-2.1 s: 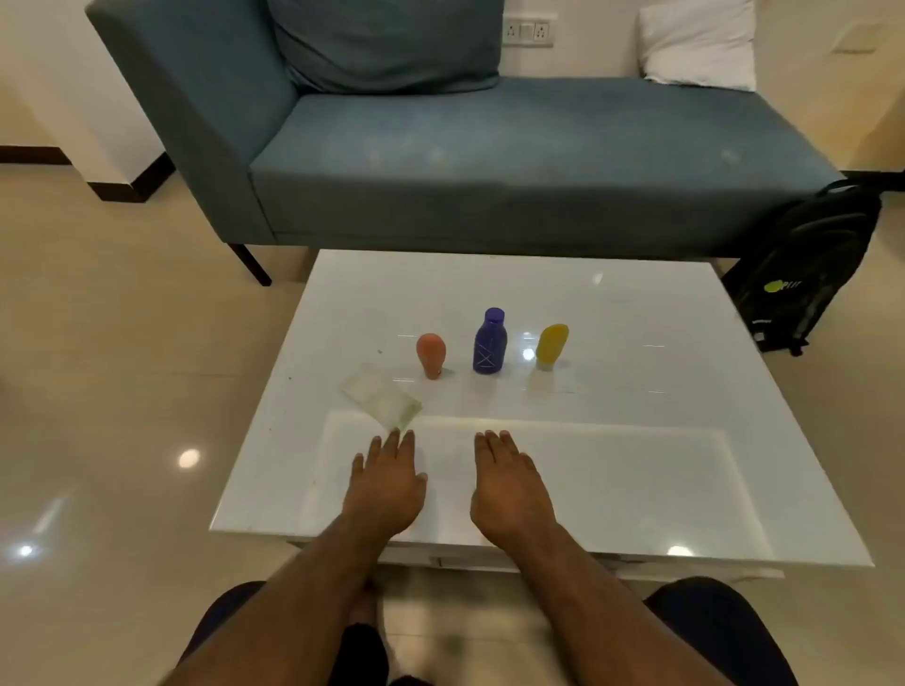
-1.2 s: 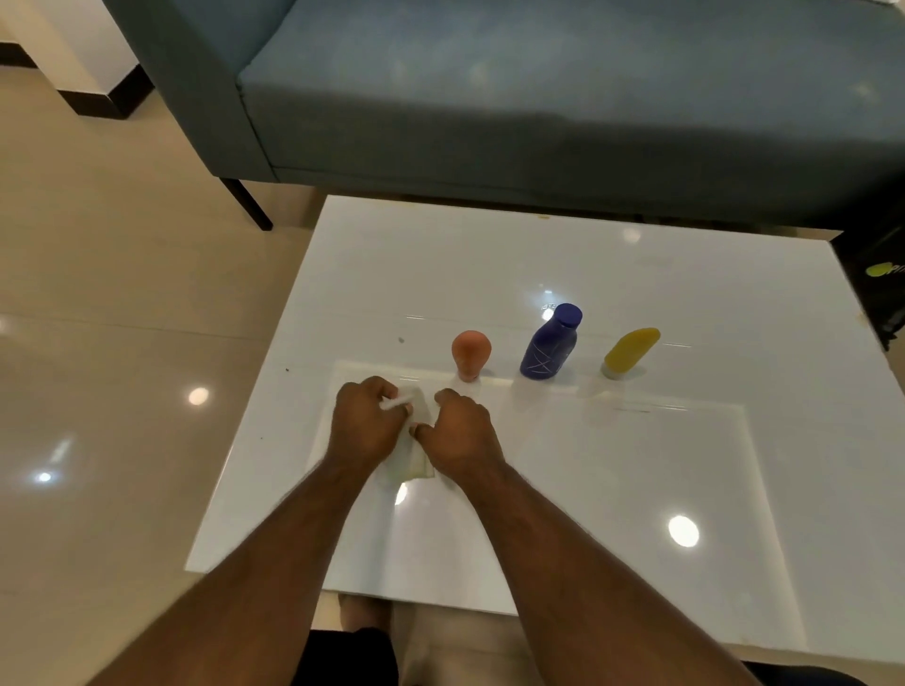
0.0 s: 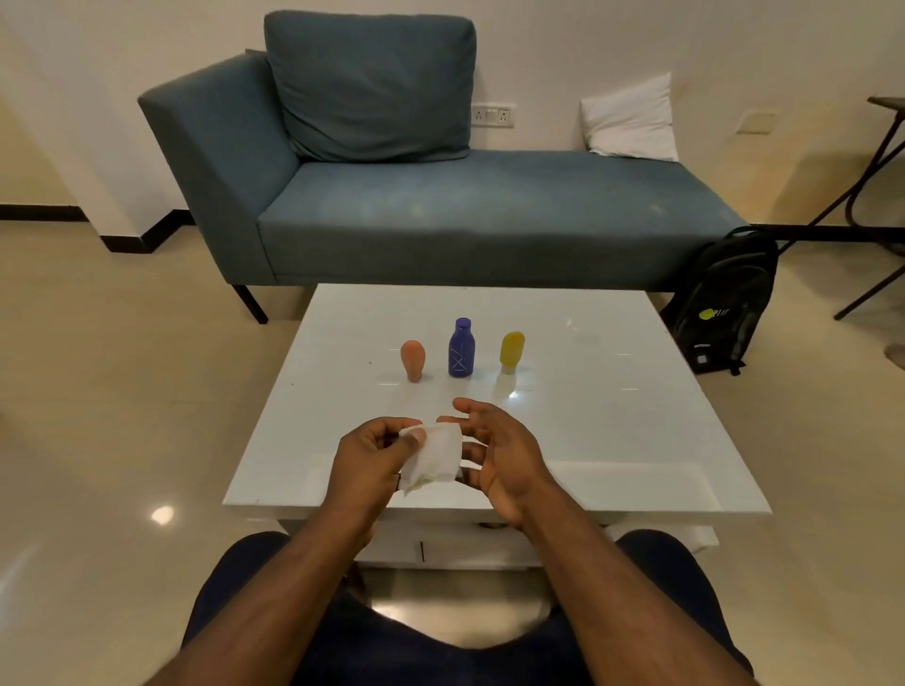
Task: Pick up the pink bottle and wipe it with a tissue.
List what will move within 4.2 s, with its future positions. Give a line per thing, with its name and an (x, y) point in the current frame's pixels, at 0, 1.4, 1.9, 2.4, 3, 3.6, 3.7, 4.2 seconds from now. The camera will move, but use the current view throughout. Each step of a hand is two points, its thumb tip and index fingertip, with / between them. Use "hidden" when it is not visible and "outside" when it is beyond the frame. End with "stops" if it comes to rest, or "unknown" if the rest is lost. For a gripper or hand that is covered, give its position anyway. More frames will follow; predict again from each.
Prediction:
pink bottle: (413, 359) (413, 359) (413, 359) (408, 359) (427, 424) (432, 436) stops
white tissue: (433, 455) (466, 411) (455, 393) (460, 388) (485, 413) (494, 410) (496, 409) (479, 416)
left hand: (418, 431)/(420, 426) (420, 396)/(401, 389) (431, 371)/(396, 359) (425, 373)/(408, 370) (443, 447)/(435, 438) (432, 470)/(440, 445) stops
right hand: (463, 410)/(452, 405) (473, 402)/(478, 396) (460, 385)/(469, 384) (466, 384)/(471, 382) (492, 418)/(494, 405) (508, 410)/(517, 397) (507, 410)/(519, 391) (486, 430)/(485, 399)

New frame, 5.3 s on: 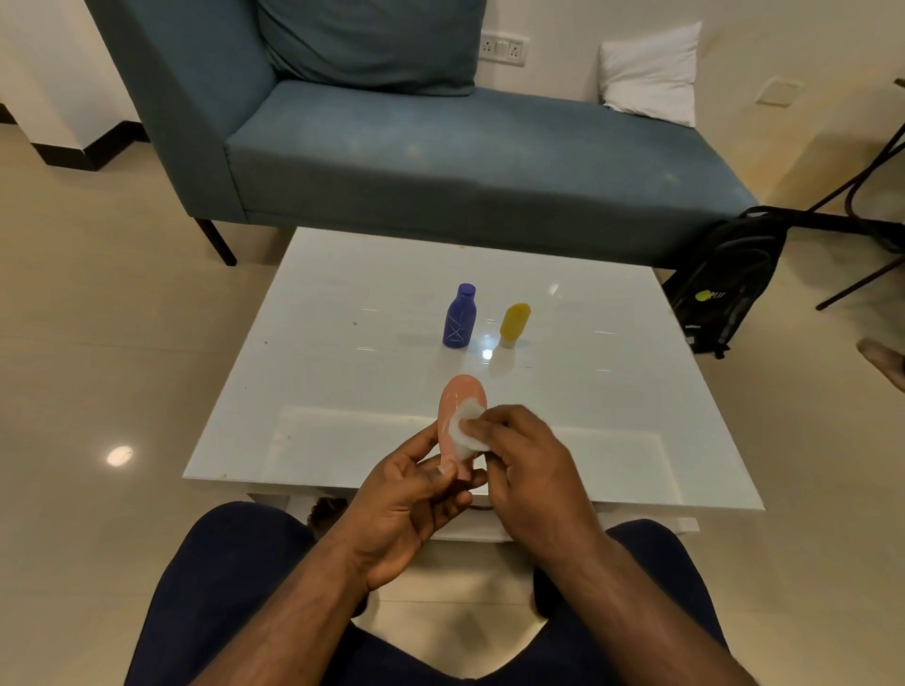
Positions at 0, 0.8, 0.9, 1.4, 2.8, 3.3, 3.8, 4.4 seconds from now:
pink bottle: (458, 424) (465, 445) (472, 445) (459, 433) (465, 438) (451, 421) (449, 416) (451, 448)
white tissue: (468, 429) (470, 424) (480, 413) (454, 436) (480, 409) (464, 433) (454, 456) (463, 448)
left hand: (459, 472)/(464, 427) (466, 481)/(467, 435) (469, 483)/(467, 433) (460, 472)/(464, 431) (454, 472)/(461, 432) (445, 461)/(451, 428) (436, 454)/(456, 428) (437, 463)/(452, 425)
right hand: (490, 445)/(466, 420) (482, 455)/(464, 416) (482, 431)/(471, 395) (468, 463)/(449, 432) (490, 412)/(475, 394) (471, 460)/(450, 432) (469, 472)/(445, 442) (479, 465)/(456, 436)

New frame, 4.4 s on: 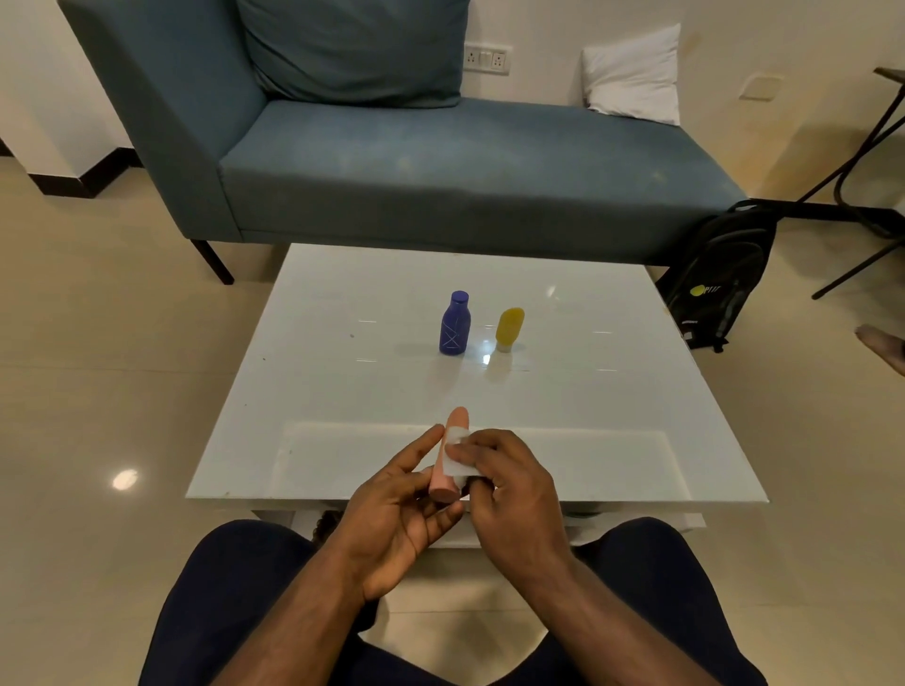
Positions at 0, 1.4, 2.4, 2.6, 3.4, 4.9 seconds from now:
white tissue: (460, 454) (454, 434) (468, 417) (467, 416) (454, 436) (453, 442)
left hand: (434, 470)/(449, 433) (440, 473)/(455, 442) (452, 487)/(450, 439) (443, 474)/(449, 438) (428, 462)/(452, 436) (427, 460)/(449, 438)
right hand: (476, 470)/(452, 443) (461, 456)/(448, 425) (480, 425)/(464, 401) (486, 427)/(466, 396) (475, 457)/(449, 426) (467, 451)/(446, 430)

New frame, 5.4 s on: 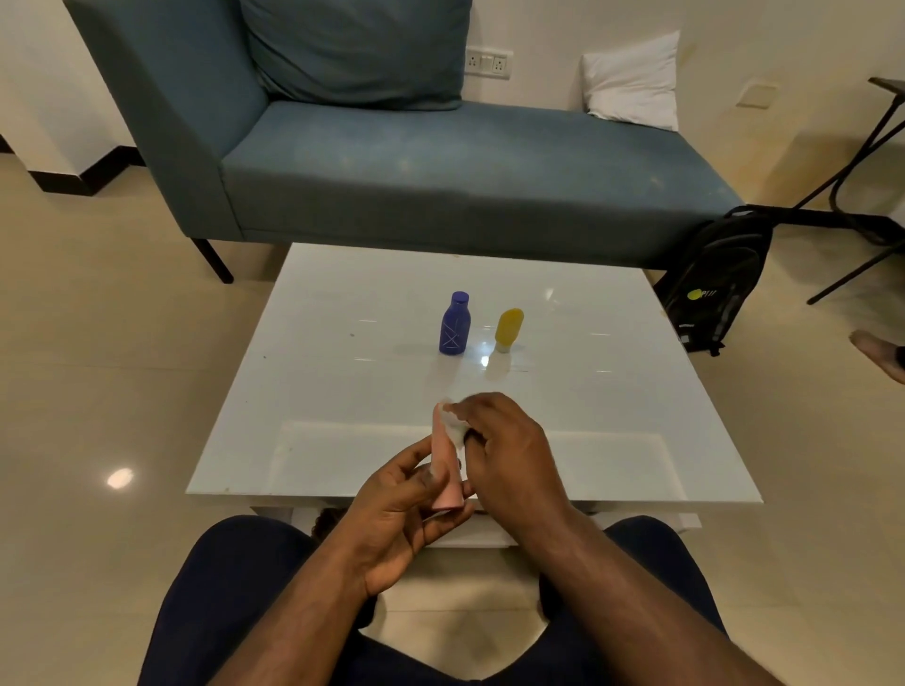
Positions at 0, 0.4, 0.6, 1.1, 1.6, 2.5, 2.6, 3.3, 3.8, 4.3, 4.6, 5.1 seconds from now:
pink bottle: (444, 457) (435, 461) (427, 464) (418, 457) (428, 463) (440, 450) (437, 443) (459, 462) (458, 470) (437, 456) (451, 468) (448, 483)
white tissue: (455, 427) (453, 456) (449, 469) (441, 509) (447, 489) (448, 452) (440, 482) (467, 430) (469, 443) (448, 469) (469, 439) (448, 465)
left hand: (446, 467)/(451, 441) (442, 463)/(442, 444) (438, 459)/(433, 448) (415, 454)/(417, 452) (433, 458)/(425, 452) (433, 456)/(439, 436) (428, 454)/(436, 433) (448, 474)/(454, 440) (456, 487)/(452, 448) (451, 491)/(441, 449) (462, 500)/(455, 448) (462, 498)/(463, 451)
right hand: (470, 427)/(450, 404) (468, 456)/(446, 438) (462, 466)/(440, 450) (455, 498)/(433, 482) (458, 482)/(441, 464) (459, 461)/(440, 439) (455, 489)/(431, 463) (474, 439)/(456, 418) (475, 454)/(460, 429) (459, 494)/(440, 471) (479, 441)/(461, 419) (457, 473)/(439, 458)

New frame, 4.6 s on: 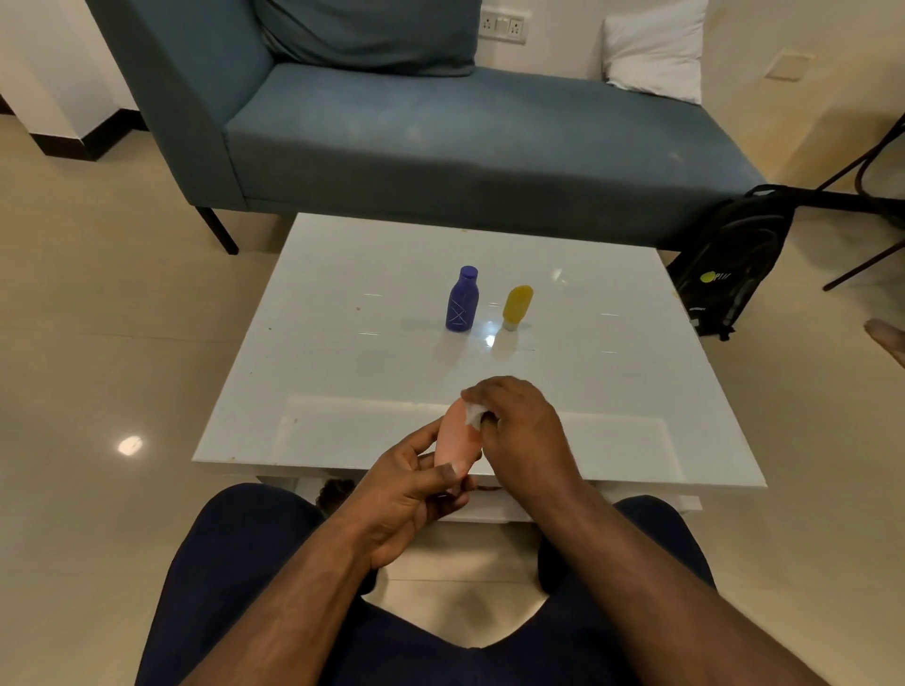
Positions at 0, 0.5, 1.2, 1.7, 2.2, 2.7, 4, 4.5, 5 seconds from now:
pink bottle: (457, 443) (453, 458) (422, 416) (406, 428) (415, 428) (425, 419) (426, 451) (425, 450) (433, 463)
white tissue: (475, 414) (454, 439) (440, 453) (420, 461) (455, 442) (438, 450) (437, 427) (440, 427) (444, 422)
left hand: (467, 474)/(461, 423) (467, 473)/(469, 426) (420, 427)/(440, 419) (415, 433)/(428, 429) (418, 436)/(431, 419) (423, 440)/(432, 410) (413, 419)/(444, 434) (410, 420)/(440, 437) (392, 411)/(454, 435)
right hand: (486, 417)/(468, 395) (463, 448)/(445, 432) (459, 470)/(437, 446) (428, 475)/(426, 453) (455, 444)/(448, 417) (445, 459)/(433, 440) (450, 443)/(432, 425) (457, 436)/(440, 423) (454, 450)/(441, 419)

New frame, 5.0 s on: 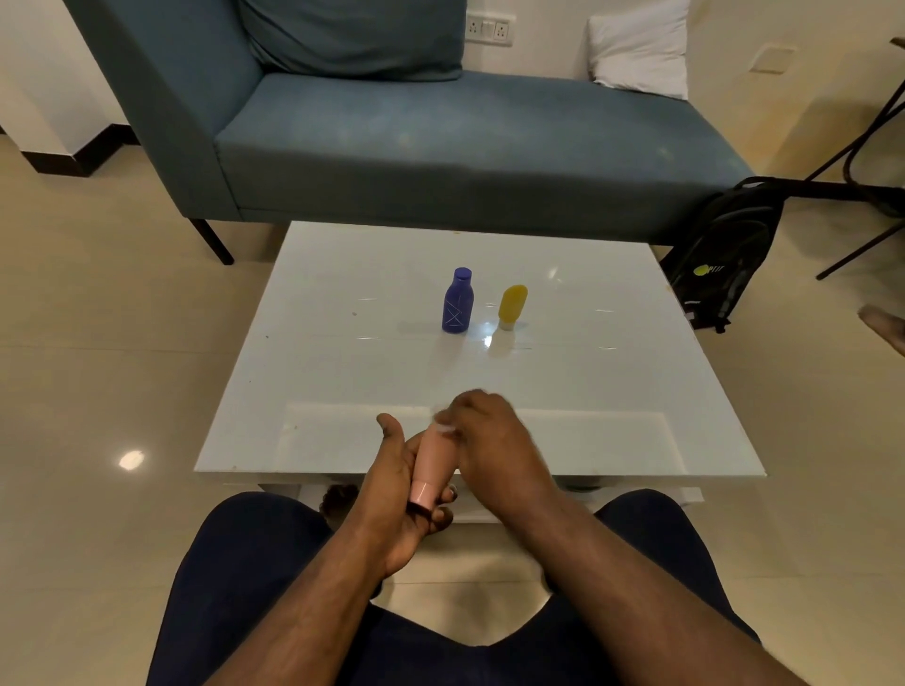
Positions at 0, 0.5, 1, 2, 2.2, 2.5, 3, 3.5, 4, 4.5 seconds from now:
pink bottle: (433, 464) (435, 460) (425, 453) (410, 457) (403, 450) (413, 459) (408, 458) (417, 458) (429, 427) (452, 402)
white tissue: (443, 423) (449, 417) (448, 419) (426, 421) (407, 466) (430, 416) (420, 440) (431, 442) (448, 418) (458, 365)
left hand: (391, 413)/(453, 435) (407, 417)/(448, 442) (406, 421)/(439, 438) (400, 415)/(435, 419) (391, 416)/(431, 434) (399, 419)/(427, 431) (393, 420)/(426, 434) (399, 421)/(434, 436) (423, 404)/(440, 409) (454, 385)/(453, 387)
right hand: (453, 450)/(439, 420) (461, 439)/(444, 417) (466, 431)/(446, 415) (439, 430)/(419, 420) (424, 483)/(401, 466) (452, 434)/(426, 418) (437, 457)/(415, 438) (447, 460)/(425, 445) (465, 428)/(445, 418) (466, 375)/(453, 373)

